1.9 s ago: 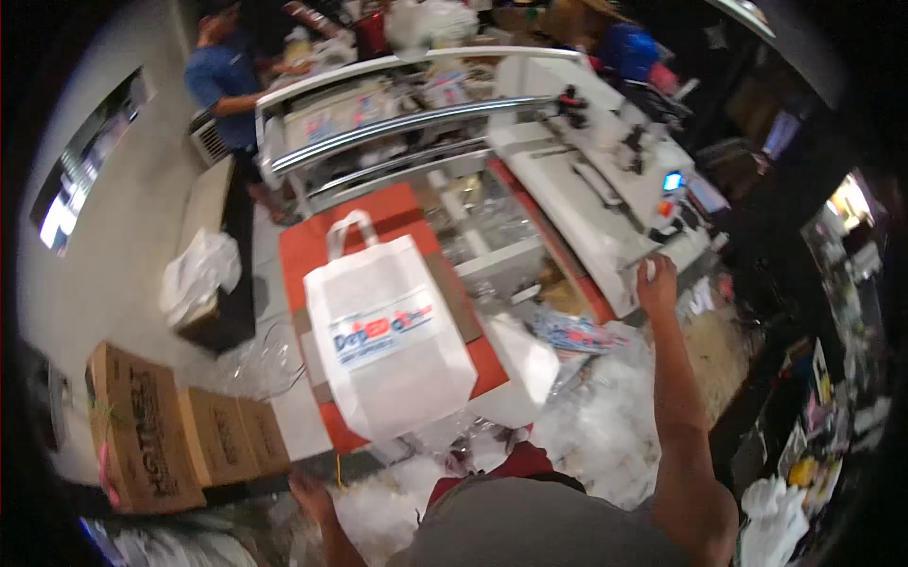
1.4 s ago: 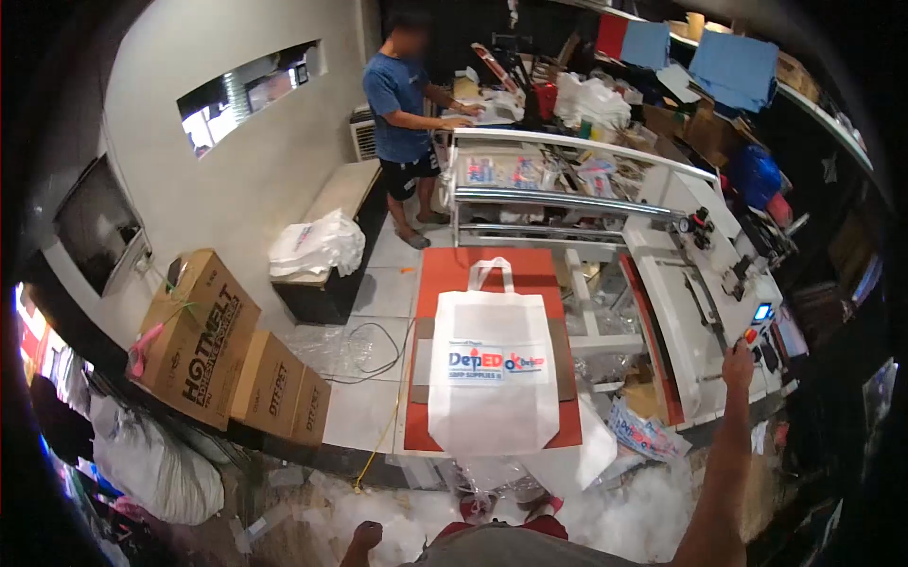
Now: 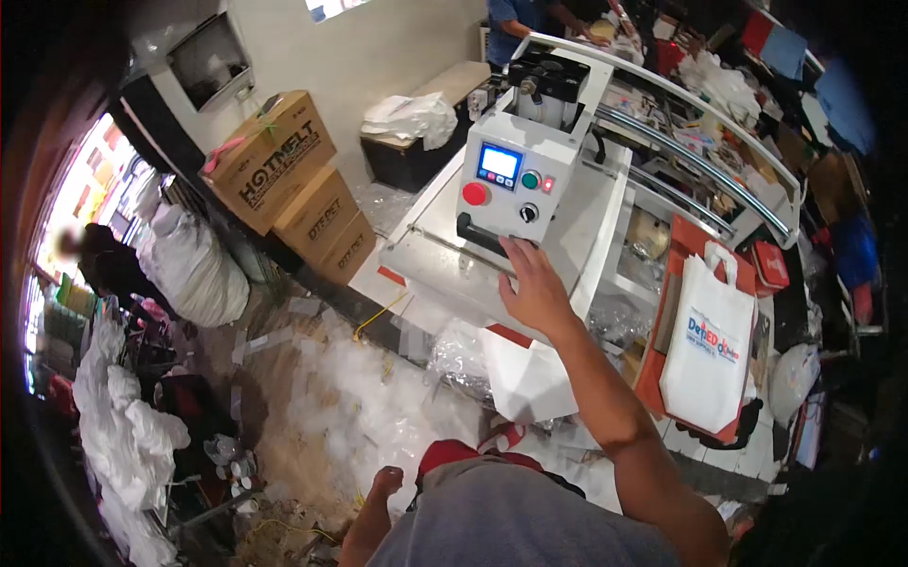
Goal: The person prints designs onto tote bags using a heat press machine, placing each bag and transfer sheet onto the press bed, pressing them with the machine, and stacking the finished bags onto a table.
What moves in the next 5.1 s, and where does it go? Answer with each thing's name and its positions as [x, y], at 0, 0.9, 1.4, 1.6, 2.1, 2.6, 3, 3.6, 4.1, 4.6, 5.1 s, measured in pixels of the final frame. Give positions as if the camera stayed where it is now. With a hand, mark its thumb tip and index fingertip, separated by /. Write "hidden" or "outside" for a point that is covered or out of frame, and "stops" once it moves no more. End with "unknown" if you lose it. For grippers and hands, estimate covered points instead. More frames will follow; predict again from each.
white heat press head: [508, 213] [493, 192] stops
bunch of printed white tote bags: [708, 344] [708, 344] [708, 344] [708, 344] [708, 344] [708, 348] [704, 346] [704, 353] [692, 414] outside outside
translucent logo transfer film: [712, 339] [712, 339] [712, 339] [711, 340] [609, 291] hidden hidden hidden hidden hidden hidden
left hand: [400, 468]/[400, 473] [482, 451]/[479, 449] [737, 381]/[739, 369] [744, 374]/[745, 361] [614, 296]/[608, 301] [497, 527]/[491, 529] [522, 464]/[520, 464] outside outside outside outside
right hand: [507, 272]/[508, 237] [720, 410]/[720, 407] [738, 386]/[751, 375] [738, 386]/[753, 375] [738, 386]/[752, 375] [740, 374]/[750, 360] [736, 368]/[746, 353] [675, 372]/[657, 369] [670, 433]/[658, 432] outside [562, 472]/[551, 473]

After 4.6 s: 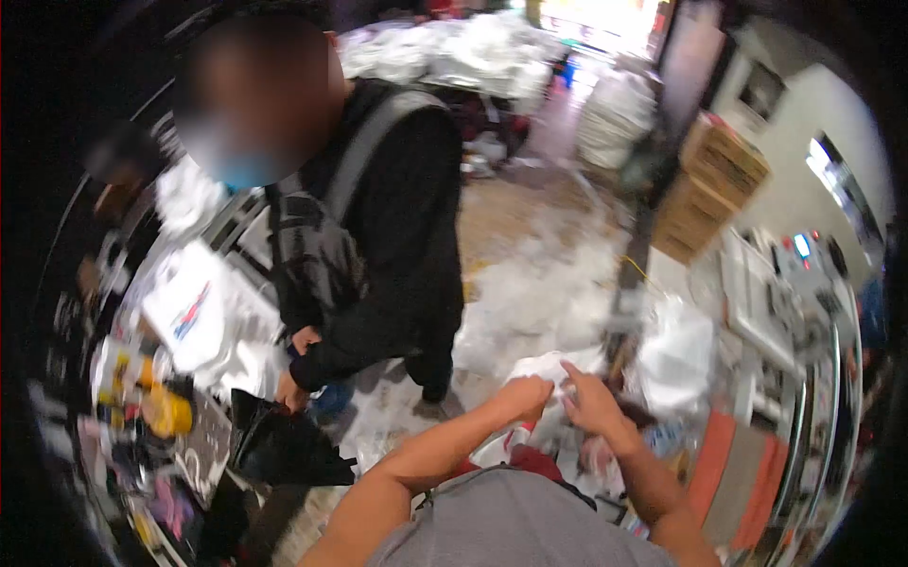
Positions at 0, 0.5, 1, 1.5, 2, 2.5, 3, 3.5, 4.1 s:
bunch of printed white tote bags: [550, 383] [474, 375] [441, 329] [393, 390] [139, 273] [207, 309] [207, 309] hidden hidden
white tote bag: [675, 352] [675, 352] [675, 352] [675, 352] [675, 352] [675, 352] [675, 352] [673, 369] [666, 374]
left hand: [539, 400]/[539, 391] [462, 399]/[461, 392] [421, 356]/[411, 349] [309, 410]/[294, 399] [96, 345]/[85, 334] [179, 369]/[164, 363] [208, 307]/[199, 302] [483, 369]/[476, 360] [485, 340]/[476, 340]
right hand: [566, 397]/[568, 359] [594, 409]/[587, 402] [513, 330]/[515, 346] [386, 307]/[379, 305] [148, 218]/[145, 213] [303, 288]/[312, 287] [593, 438]/[597, 442] [672, 396]/[671, 405] [672, 402]/[672, 411]

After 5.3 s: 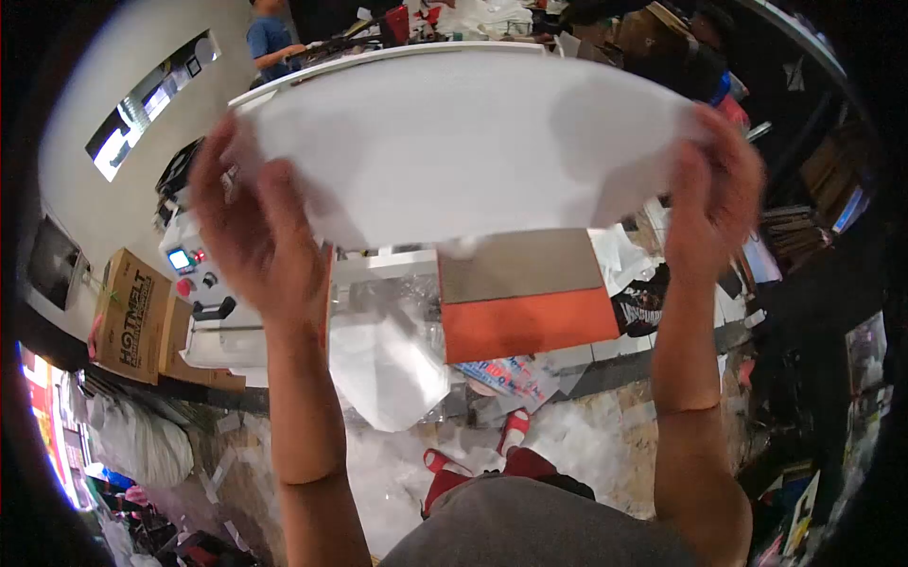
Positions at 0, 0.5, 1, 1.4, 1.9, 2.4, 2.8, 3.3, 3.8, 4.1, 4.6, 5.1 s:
white tote bag: [468, 149] [524, 234] [527, 259] stops
translucent logo transfer film: hidden hidden hidden hidden [533, 384] [532, 382] [539, 378] [543, 299] [525, 242] stops
left hand: [272, 158]/[231, 120] [470, 277]/[466, 261] [473, 309]/[465, 295] [470, 309]/[463, 294] [403, 434]/[399, 426] [426, 455]/[426, 450] [474, 445]/[470, 427] [502, 320]/[499, 311] [476, 275]/[470, 262] [488, 276]/[483, 253] stops
right hand: [687, 141]/[707, 104] [580, 266]/[579, 256] [589, 294]/[592, 283] [589, 295]/[591, 285] [566, 383]/[573, 389] [561, 396]/[568, 402] [569, 385]/[571, 385] [587, 263]/[587, 268] [560, 217]/[562, 217] [564, 249]/[570, 231] [557, 275]/[561, 252] [557, 275]/[561, 254]

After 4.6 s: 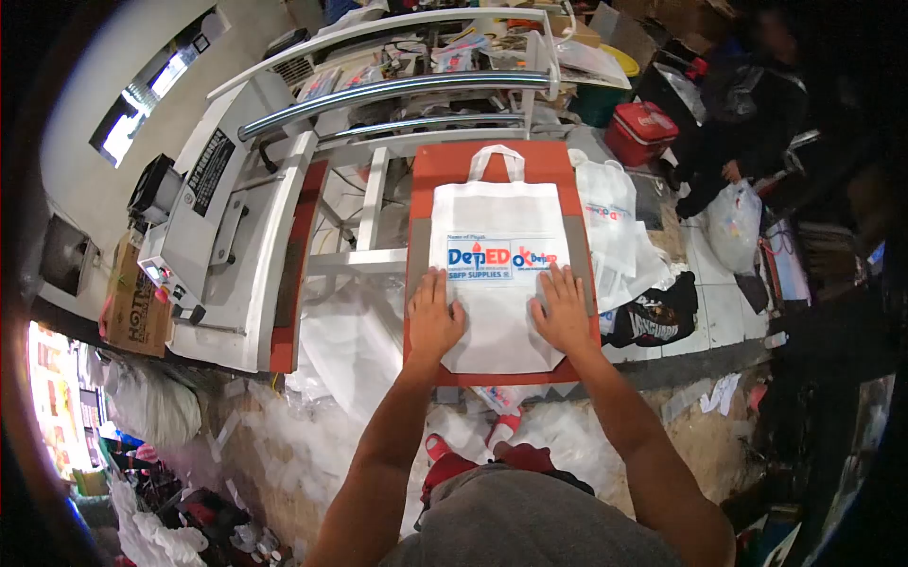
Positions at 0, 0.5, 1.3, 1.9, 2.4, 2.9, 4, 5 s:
white heat press head: [224, 238] [224, 238] [224, 255] [252, 239] [325, 236] [442, 219] [544, 237] [544, 237]
translucent logo transfer film: hidden hidden hidden hidden [237, 290] [237, 290] [237, 290] [191, 347]
left hand: [455, 302]/[443, 270] [454, 302]/[444, 269] [204, 313]/[190, 311] [231, 309]/[223, 308] [295, 457]/[295, 461] [334, 519]/[338, 521] [231, 328]/[229, 318] [218, 382]/[219, 387]
right hand: [536, 300]/[546, 272] [536, 300]/[546, 275] [619, 340]/[624, 330] [612, 357]/[616, 352] [301, 382]/[290, 365] [348, 341]/[370, 333] [304, 329]/[305, 321] [339, 347]/[353, 342]

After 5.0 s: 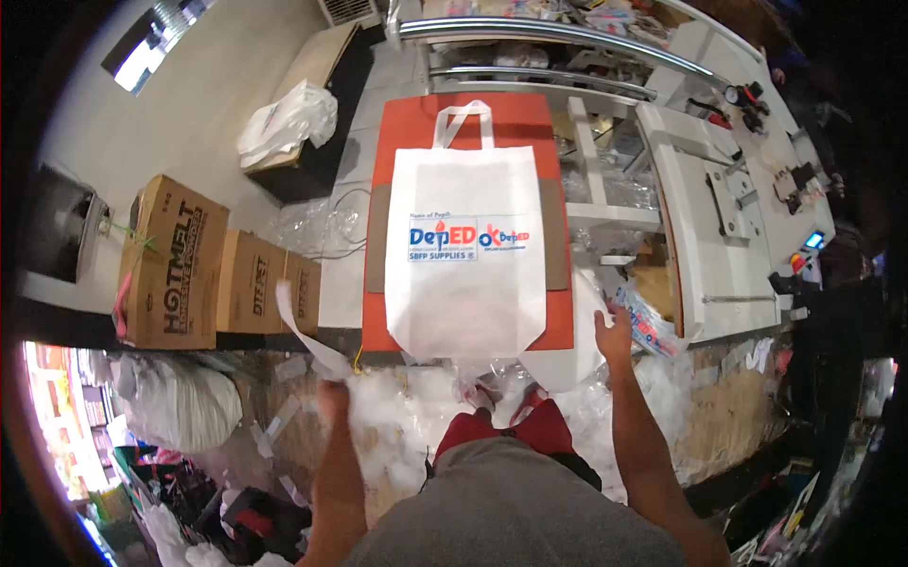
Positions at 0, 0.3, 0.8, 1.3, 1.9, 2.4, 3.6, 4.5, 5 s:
translucent logo transfer film: [306, 333] [554, 410] [554, 410] hidden hidden hidden hidden hidden hidden
white tote bag: [582, 333] [582, 333] [571, 323] [576, 370] [532, 451] [464, 221] [465, 248] [475, 243] [475, 243]
left hand: [342, 376]/[340, 383] [507, 446]/[501, 443] [470, 479]/[465, 478] [538, 416]/[518, 404] [116, 425]/[64, 331] [395, 306]/[395, 282] [391, 308]/[383, 294] [352, 374]/[343, 373] [457, 440]/[446, 438]
right hand: [597, 309]/[609, 302] [601, 325]/[613, 317] [598, 323]/[607, 317] [626, 395]/[629, 379] [838, 338]/[854, 288] [539, 274]/[537, 265] [533, 297]/[549, 282] [641, 360]/[645, 359] [684, 341]/[687, 338]

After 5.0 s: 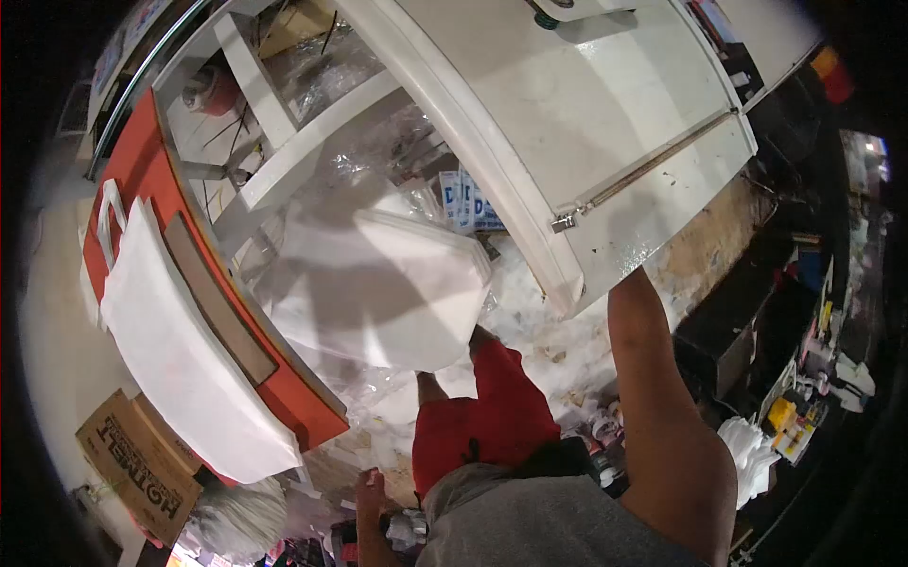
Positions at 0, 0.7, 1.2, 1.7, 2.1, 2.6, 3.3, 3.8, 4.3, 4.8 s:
translucent logo transfer film: hidden hidden [514, 202] [513, 200] [512, 199] [506, 203] [511, 212] [486, 401] [449, 417] [297, 481]
left hand: [379, 469]/[372, 467] [355, 472]/[354, 469] [407, 483]/[404, 480] [392, 459]/[391, 455] [395, 468]/[394, 464] [403, 461]/[400, 456] [396, 452]/[392, 444] [442, 398]/[439, 393] [412, 437]/[412, 429] [241, 483]/[238, 469]
right hand: [597, 198]/[601, 190] [562, 212]/[579, 191] [510, 205]/[514, 167] [520, 181]/[523, 167] [507, 196]/[511, 175] [527, 181]/[527, 179] [541, 205]/[542, 199] [529, 358]/[526, 353] [493, 175]/[489, 160] [486, 340]/[482, 327]

